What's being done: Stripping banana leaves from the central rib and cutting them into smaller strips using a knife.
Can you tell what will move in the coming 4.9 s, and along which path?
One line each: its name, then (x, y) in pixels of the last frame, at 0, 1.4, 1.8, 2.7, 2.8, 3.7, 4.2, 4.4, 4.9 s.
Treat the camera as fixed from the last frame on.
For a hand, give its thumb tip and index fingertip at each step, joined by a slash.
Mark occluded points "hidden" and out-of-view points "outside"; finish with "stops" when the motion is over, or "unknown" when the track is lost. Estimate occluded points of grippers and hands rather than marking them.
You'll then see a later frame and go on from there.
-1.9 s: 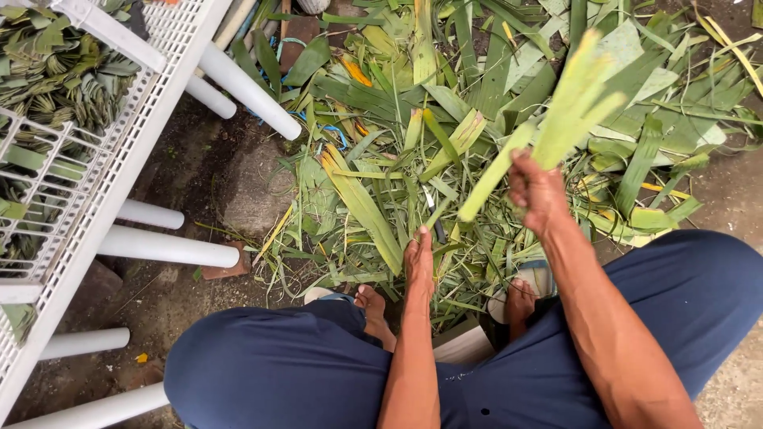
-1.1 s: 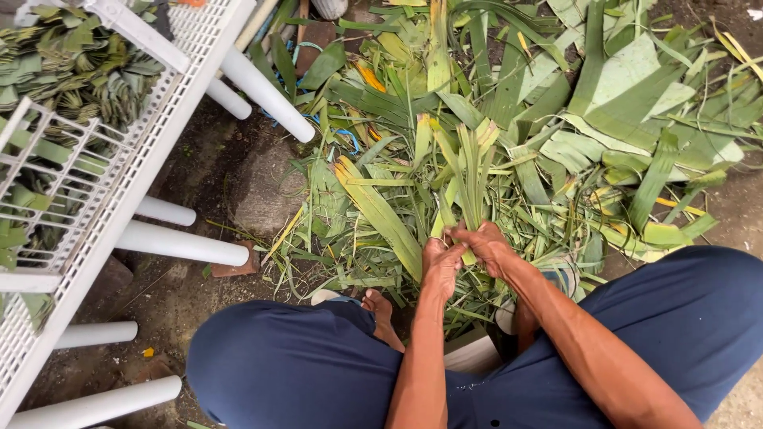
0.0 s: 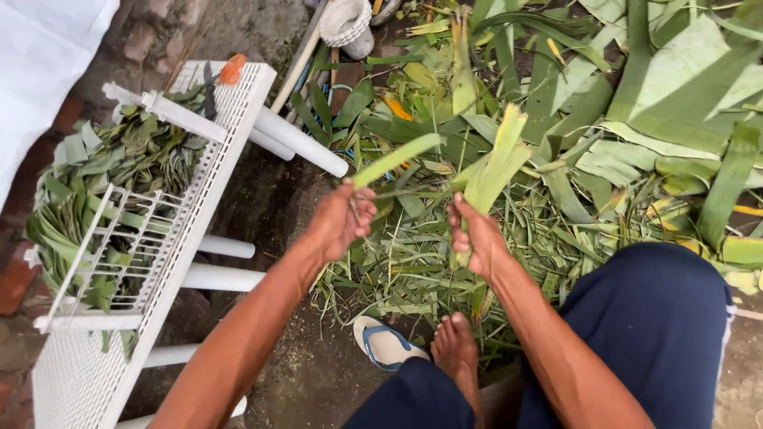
bundle of light green banana leaf strips: (491, 176) (493, 196) (464, 196) (460, 184) (469, 184) (481, 183) (491, 183) (495, 182) (523, 170)
torn banana leaf on its central rib: (379, 170) (385, 229) (387, 232) (394, 231) (399, 235) (401, 231) (409, 233) stops
left hand: (348, 183)/(373, 193) (393, 245)/(406, 243) (393, 250)/(405, 250) (386, 244)/(411, 245) (386, 248)/(411, 254) (413, 254)/(417, 251) (432, 261)/(426, 254) (434, 254)/(429, 244) (402, 246)/(419, 247)
right hand: (457, 195)/(449, 209) (461, 215)/(457, 228) (433, 231)/(437, 238) (422, 227)/(432, 227) (427, 228)/(438, 227) (440, 221)/(447, 225) (453, 229)/(459, 237) (457, 216)/(469, 227) (490, 211)/(486, 216)

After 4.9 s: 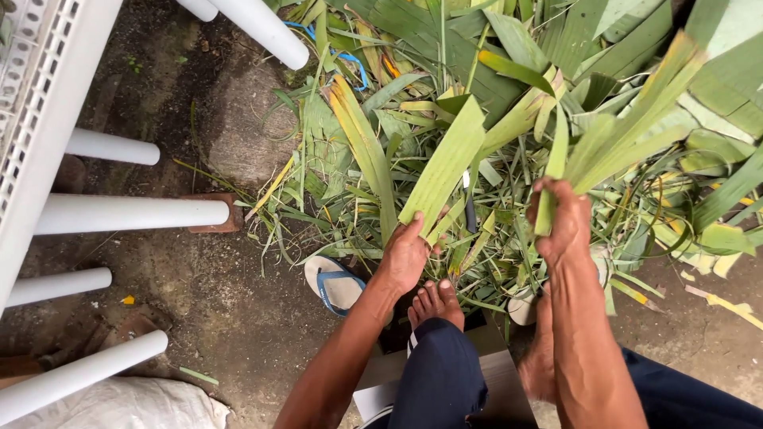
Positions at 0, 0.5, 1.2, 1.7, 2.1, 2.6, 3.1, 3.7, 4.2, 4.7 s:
bundle of light green banana leaf strips: (620, 137) (514, 156) (634, 153) (730, 221) (673, 173) (523, 182) (517, 188) (564, 178) (594, 171) (477, 187)
torn banana leaf on its central rib: (432, 188) (424, 188) (407, 182) (393, 182) (407, 185) (411, 186) (412, 190) (404, 143) (417, 127) (442, 92)
left hand: (419, 208)/(438, 209) (397, 212)/(423, 203) (412, 210)/(412, 192) (395, 214)/(395, 200) (400, 218)/(399, 204) (407, 219)/(406, 213) (411, 221)/(409, 208) (397, 175)/(402, 175) unknown
right hand: (548, 181)/(539, 186) (473, 197)/(461, 215) (550, 167)/(544, 167) (715, 202)/(696, 221) (634, 191)/(621, 212) (496, 210)/(503, 244) (490, 216)/(482, 246) (532, 206)/(521, 223) (550, 216)/(538, 230) (459, 242)/(456, 249)

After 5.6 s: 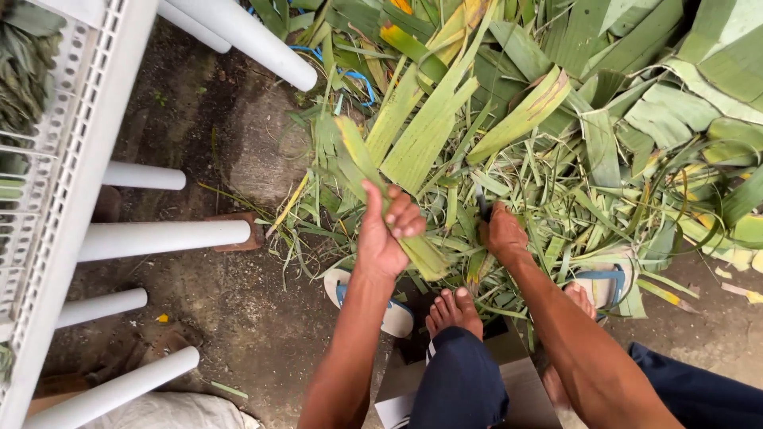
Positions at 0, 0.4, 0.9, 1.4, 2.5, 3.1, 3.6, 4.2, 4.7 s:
bundle of light green banana leaf strips: (384, 200) (379, 181) (394, 184) (390, 182) (392, 188) (385, 184) (380, 182) (375, 186) (373, 185)
small black-handled knife: (483, 205) (503, 218) (511, 234) (519, 225) (522, 221) (472, 227) (468, 213) (494, 209) (462, 230)
left hand: (366, 179)/(388, 188) (398, 196)/(384, 162) (414, 196)/(401, 160) (397, 190)/(395, 153) (401, 196)/(404, 159) (397, 190)/(399, 156) (403, 193)/(406, 163) (403, 201)/(403, 170) (378, 184)/(390, 175)
right hand: (479, 219)/(495, 215) (496, 228)/(493, 229) (451, 242)/(472, 203) (465, 246)/(484, 196) (467, 229)/(477, 207) (485, 241)/(461, 241) (482, 227)/(461, 230) (460, 225)/(463, 225) (448, 240)/(439, 249)

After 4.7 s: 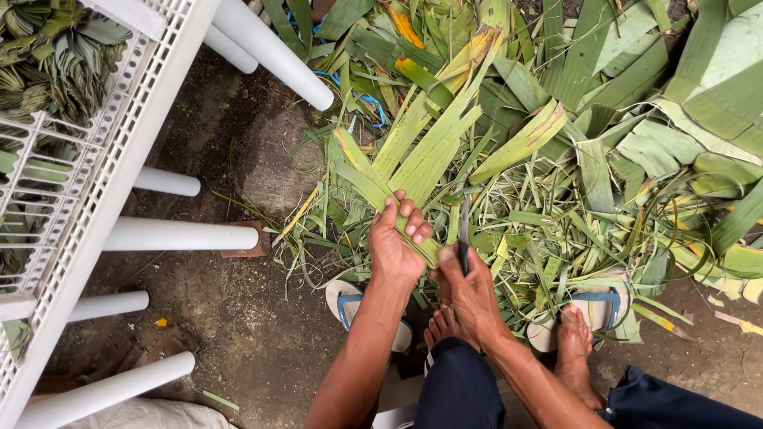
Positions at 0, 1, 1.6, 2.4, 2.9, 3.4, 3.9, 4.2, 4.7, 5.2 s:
bundle of light green banana leaf strips: (381, 198) (460, 200) (462, 230) (408, 208) (401, 214) (403, 220) (402, 218) (439, 216) (459, 220) (461, 219)
small black-handled knife: (464, 238) (498, 218) (511, 233) (511, 237) (467, 253) (454, 272) (447, 267) (496, 228) (486, 214) (490, 261)
left hand: (387, 198)/(398, 190) (462, 252)/(464, 244) (480, 246)/(470, 240) (408, 201)/(420, 206) (389, 207)/(410, 208) (392, 206)/(408, 204) (396, 211)/(409, 212) (435, 228)/(446, 241) (456, 238)/(460, 250) (452, 234)/(459, 246)
right hand: (450, 250)/(441, 260) (456, 227)/(484, 220) (481, 231)/(513, 221) (486, 223)/(487, 235) (457, 256)/(456, 271) (446, 276)/(446, 267) (445, 274)/(442, 284) (473, 229)/(472, 238) (469, 214)/(479, 219) (486, 245)/(469, 228)

